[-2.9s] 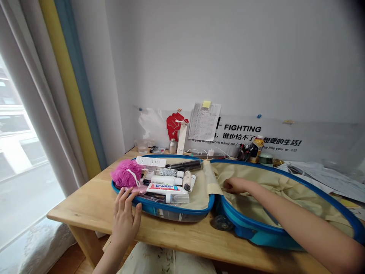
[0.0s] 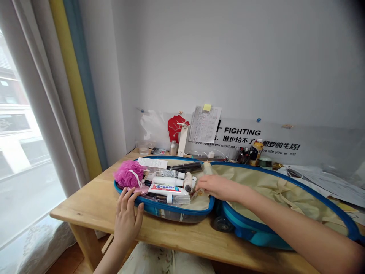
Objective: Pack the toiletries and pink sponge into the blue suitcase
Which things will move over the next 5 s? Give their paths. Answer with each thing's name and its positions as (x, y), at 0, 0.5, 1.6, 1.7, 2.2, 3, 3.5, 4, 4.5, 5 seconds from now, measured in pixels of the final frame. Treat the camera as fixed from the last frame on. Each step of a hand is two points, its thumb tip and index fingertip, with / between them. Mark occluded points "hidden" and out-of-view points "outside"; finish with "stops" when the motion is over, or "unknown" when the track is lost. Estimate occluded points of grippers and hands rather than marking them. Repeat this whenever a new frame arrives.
small blue and white box: (276, 215) (276, 215) (286, 217) (285, 217) (265, 195) (155, 182) stops
left hand: (139, 203)/(140, 192) (140, 203)/(139, 191) (139, 204)/(139, 191) (139, 203)/(139, 191) (140, 203)/(139, 192) (140, 203)/(140, 192) (140, 204)/(140, 192) (140, 204)/(139, 191) (139, 203)/(139, 192) (164, 212)/(167, 199)
right hand: (206, 189)/(196, 192) (239, 171)/(236, 174) (292, 217)/(274, 203) (303, 227)/(277, 210) (280, 201)/(263, 190) (154, 187)/(156, 177) (210, 165)/(213, 170) (258, 222)/(261, 216) (272, 210)/(275, 212) (289, 245)/(292, 237)

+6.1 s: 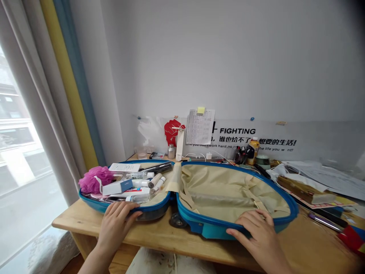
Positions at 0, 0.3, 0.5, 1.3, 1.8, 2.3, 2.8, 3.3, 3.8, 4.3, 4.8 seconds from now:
blue suitcase: (191, 196) (174, 196) (167, 195) stops
tall black bottle: (157, 167) (157, 167) (157, 167) (157, 167) (146, 165) (164, 171) (206, 184) (203, 212) (202, 207) stops
long white box: (124, 167) (124, 167) (124, 167) (124, 167) (124, 167) (124, 167) (124, 167) (124, 167) (124, 167) (114, 166) (112, 167)
left hand: (138, 211)/(137, 207) (119, 213)/(119, 207) (112, 211)/(112, 205) (111, 172)/(111, 171) (142, 168)/(142, 161) unknown
right hand: (227, 227)/(237, 229) (207, 224)/(215, 228) (201, 218)/(202, 218) (226, 220)/(227, 210) stops

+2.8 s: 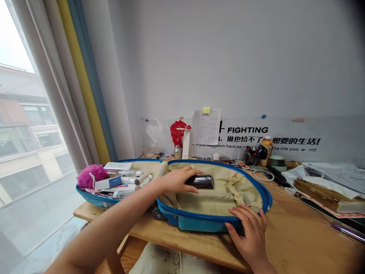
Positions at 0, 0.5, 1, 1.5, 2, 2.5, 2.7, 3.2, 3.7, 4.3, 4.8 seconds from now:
tall black bottle: (197, 182) (199, 210) (192, 203) stops
long white box: (118, 166) (118, 166) (118, 166) (123, 165) (122, 166) (126, 156) (152, 142) (206, 191) (202, 196) (204, 200) (204, 201)
left hand: (196, 191)/(201, 172) (201, 217)/(205, 205) (190, 178)/(192, 170) (130, 164)/(129, 157) (124, 169)/(123, 165) (124, 159)/(122, 155) (149, 149)/(148, 140) (202, 199)/(205, 185) (201, 206)/(203, 189) (191, 220)/(203, 189) (197, 223)/(203, 197)

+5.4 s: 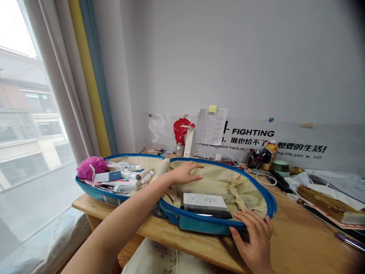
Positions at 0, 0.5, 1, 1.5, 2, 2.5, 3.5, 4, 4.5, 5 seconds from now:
small blue and white box: (107, 176) (109, 177) (106, 177) (203, 172) (240, 207) (238, 205) (249, 206) (242, 212) (241, 207) (235, 209)
left hand: (202, 177)/(203, 167) (129, 168)/(120, 169) (125, 171)/(114, 171) (203, 179)/(196, 160) (242, 223)/(240, 197) (237, 218)/(233, 194) (247, 212)/(236, 196) (235, 222)/(242, 204) (239, 223)/(246, 207) (183, 161)/(187, 158)
right hand: (232, 225)/(234, 215) (233, 225)/(233, 216) (232, 225)/(233, 216) (234, 225)/(241, 214) (238, 227)/(246, 216) (237, 228)/(244, 215) (237, 229)/(240, 215) (237, 229)/(239, 216) stops

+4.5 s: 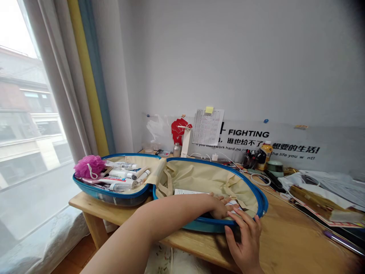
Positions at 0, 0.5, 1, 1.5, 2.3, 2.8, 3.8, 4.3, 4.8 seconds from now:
small clear bottle: (126, 166) (126, 166) (127, 165) (135, 155) (188, 181) (186, 186) stops
small white bottle: (121, 174) (121, 174) (121, 174) (121, 174) (121, 174) (121, 174) hidden (125, 172) (176, 153)
left hand: (231, 220)/(238, 206) (179, 160)/(182, 158) (133, 169)/(132, 165) (138, 159)/(138, 155) (186, 186)/(188, 179) (185, 187)/(184, 183) unknown

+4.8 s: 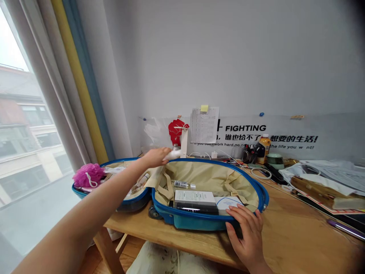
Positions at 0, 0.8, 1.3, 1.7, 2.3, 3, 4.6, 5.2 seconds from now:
small white bottle: (172, 155) (186, 177) (187, 180) (183, 179) stops
beige tube with dark cap: (139, 178) (139, 178) (139, 178) (139, 178) (139, 178) (138, 175) (182, 173) (181, 173)
left hand: (166, 161)/(169, 152) (183, 182)/(183, 177) (184, 184)/(183, 180) (183, 163)/(184, 161) (130, 175)/(131, 175) (142, 172)/(139, 170) (181, 175)/(181, 171) (163, 164)/(161, 161)

